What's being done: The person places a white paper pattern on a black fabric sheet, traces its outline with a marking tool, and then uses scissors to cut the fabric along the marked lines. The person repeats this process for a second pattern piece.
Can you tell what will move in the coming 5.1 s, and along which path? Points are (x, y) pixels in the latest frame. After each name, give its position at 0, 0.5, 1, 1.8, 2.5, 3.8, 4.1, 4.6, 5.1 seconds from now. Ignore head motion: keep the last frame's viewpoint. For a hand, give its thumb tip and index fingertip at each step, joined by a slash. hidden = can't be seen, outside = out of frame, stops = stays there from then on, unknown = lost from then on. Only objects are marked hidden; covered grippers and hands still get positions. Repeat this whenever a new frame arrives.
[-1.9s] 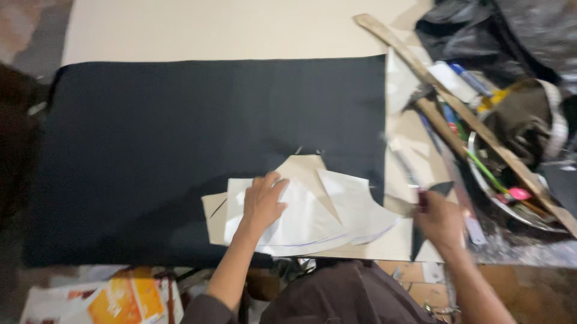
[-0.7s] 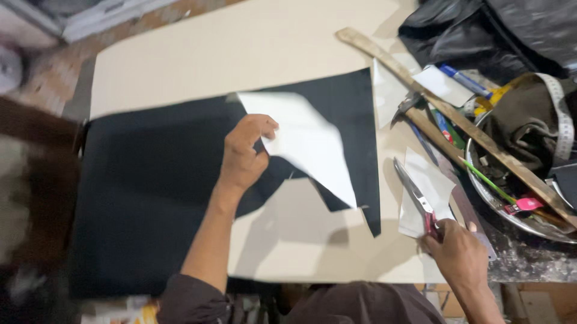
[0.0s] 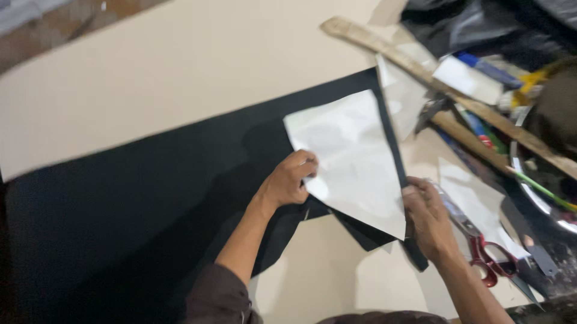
white paper pattern: (350, 157) (348, 153) (350, 149) (350, 147) (350, 141) (359, 143) (356, 141) (352, 141) (351, 145)
small tailor's chalk: (528, 240) (528, 240) (528, 240) (528, 240) (528, 240) (537, 240) (526, 229) (465, 207) (402, 143)
left hand: (301, 183)/(313, 174) (312, 157)/(311, 146) (378, 159)/(370, 120) (369, 148)/(366, 118) (370, 146)/(366, 115) (388, 161)/(374, 113) (386, 159)/(372, 111) (383, 157)/(366, 110) (382, 155)/(368, 111)
right hand: (402, 196)/(407, 184) (386, 199)/(413, 187) (389, 196)/(413, 186) (391, 193)/(415, 185) (390, 192)/(415, 185) (537, 245)/(544, 238) (523, 237)/(526, 234) (466, 210)/(474, 206) (409, 154)/(407, 143)

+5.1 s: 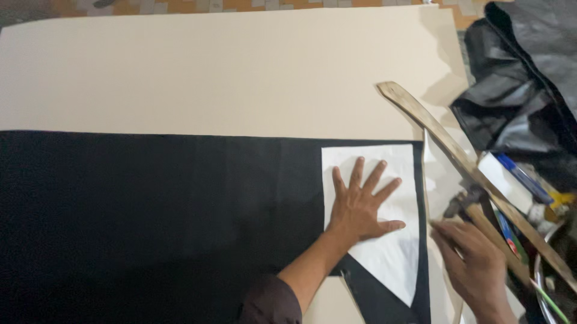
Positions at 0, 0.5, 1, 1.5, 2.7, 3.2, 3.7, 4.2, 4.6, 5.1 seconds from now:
white paper pattern: (374, 207) (378, 205) (378, 208) (380, 206) (400, 209) (394, 201) (392, 203) (396, 207) (395, 205) (391, 202)
small tailor's chalk: (433, 223) (320, 144) (351, 144) (431, 139) hidden hidden hidden hidden hidden (340, 270)
left hand: (405, 227)/(399, 179) (397, 213)/(389, 182) (398, 217)/(397, 179) (400, 214)/(401, 178) (391, 174)/(401, 164) (388, 172)/(395, 158) stops
right hand: (436, 235)/(436, 224) (329, 151)/(328, 145) (358, 152)/(354, 149) (436, 149)/(441, 139) (331, 186)/(343, 190) (342, 193)/(346, 188) (327, 179)/(343, 184) (334, 185)/(335, 179) (335, 183)/(340, 186) (348, 276)/(351, 270)

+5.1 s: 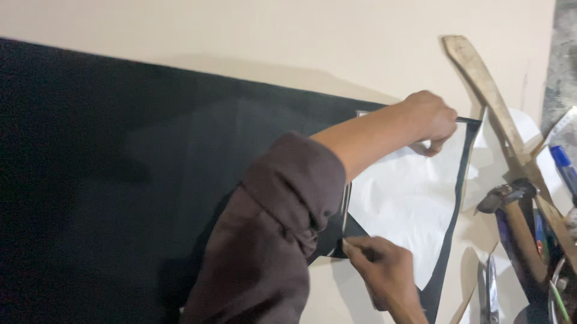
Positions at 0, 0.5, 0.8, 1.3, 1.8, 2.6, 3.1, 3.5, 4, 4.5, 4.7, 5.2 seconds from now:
white paper pattern: (410, 184) (421, 176) (430, 170) (433, 172) (425, 181) (426, 180) (435, 178) (434, 177) (430, 176) (421, 174) stops
small tailor's chalk: (345, 241) (404, 251) (434, 259) (443, 266) (376, 207) (456, 300) (460, 293) (463, 289) (485, 180) (470, 115) (465, 138) (462, 201)
left hand: (418, 150)/(429, 143) (385, 194)/(444, 155) (391, 202)/(455, 157) (393, 208)/(454, 158) (390, 206)/(453, 159) (387, 208)/(449, 160) (402, 213)/(459, 159) (403, 212)/(458, 157) (400, 212)/(455, 155) (398, 213)/(459, 154) (400, 214)/(461, 155) (402, 214)/(466, 158)
right hand: (349, 248)/(353, 243) (408, 257)/(408, 251) (439, 265)/(439, 256) (446, 271)/(450, 264) (379, 218)/(383, 212) (455, 309)/(460, 299) (462, 305)/(463, 293) (463, 301)/(467, 287) (486, 186)/(488, 182) (469, 118)/(471, 118) (466, 139)/(468, 142) (464, 206)/(466, 201)

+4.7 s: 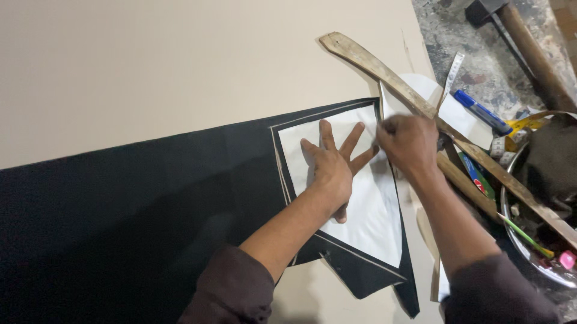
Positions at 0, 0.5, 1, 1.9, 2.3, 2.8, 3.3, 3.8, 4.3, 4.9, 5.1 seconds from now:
white paper pattern: (347, 178) (347, 177) (347, 176) (349, 171) (349, 165) (350, 160) (347, 163) (347, 163) (345, 153) (527, 176) (513, 167)
red-handled scissors: (483, 274) (483, 274) (483, 274) (483, 274) (483, 274) (483, 274) (483, 274) (483, 274) (483, 274) (456, 294) (458, 282)
small tailor's chalk: (379, 126) (396, 186) (405, 225) (468, 270) (486, 274) (450, 255) (417, 237) (399, 207) hidden hidden hidden
left hand: (338, 226)/(375, 147) (340, 225)/(381, 147) (340, 225)/(385, 149) (343, 224)/(388, 149) (339, 210)/(382, 151) (385, 227)/(377, 185) (386, 232)/(378, 181) (390, 243)/(396, 190) (387, 213)/(389, 184) (518, 274)/(518, 213) (359, 209)/(355, 189)
right hand: (378, 127)/(383, 128) (400, 192)/(402, 185) (409, 234)/(413, 227) (467, 282)/(477, 275) (493, 285)/(499, 275) (513, 251)/(515, 251) (428, 252)/(429, 244) (402, 214)/(407, 209) (497, 284)/(507, 271) (445, 305)/(456, 294) (451, 312)/(459, 316)

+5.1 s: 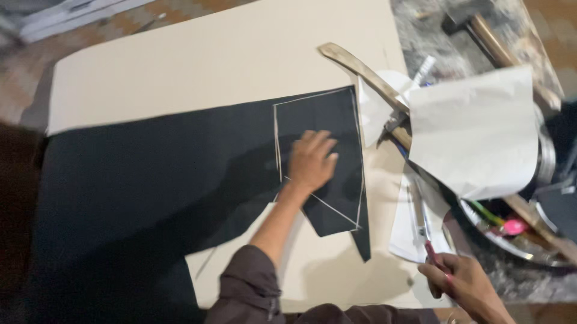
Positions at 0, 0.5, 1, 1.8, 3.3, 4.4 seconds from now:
red-handled scissors: (426, 236) (365, 308) (355, 273) (355, 251) (362, 202) (362, 158)
left hand: (336, 158)/(334, 143) (340, 173)/(345, 140) (340, 173)/(345, 141) (341, 172)/(346, 140) (341, 166)/(341, 133) (341, 162)/(336, 126)
right hand: (422, 268)/(432, 276) outside (335, 293)/(335, 309) (336, 266)/(338, 290) (346, 209)/(355, 233) (343, 165)/(356, 190)

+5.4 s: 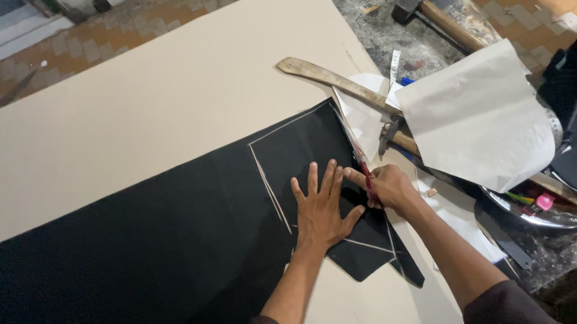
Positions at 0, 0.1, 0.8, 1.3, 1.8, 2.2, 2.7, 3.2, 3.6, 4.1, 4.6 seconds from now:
red-handled scissors: (362, 162) (361, 160) (355, 146) (412, 231) (478, 291) (443, 286) (427, 282) (407, 273) (399, 271) (377, 263) (350, 251)
left hand: (363, 208)/(338, 168) (363, 207)/(338, 167) (363, 210)/(336, 170) (359, 212)/(339, 170) (374, 284)/(361, 261) (390, 290)/(360, 271) (370, 285)/(371, 282) (363, 288)/(371, 284) (367, 286)/(372, 283) (357, 287)/(368, 281) (361, 287)/(365, 285)
right hand: (348, 173)/(370, 197) (347, 172)/(370, 194) (348, 157)/(363, 178) (417, 259)/(440, 274) (505, 293)/(522, 305) (474, 299)/(499, 309) (451, 304)/(465, 304) (428, 295)/(444, 297) (415, 301)/(446, 301) (392, 288)/(420, 289) (367, 276)/(390, 275)

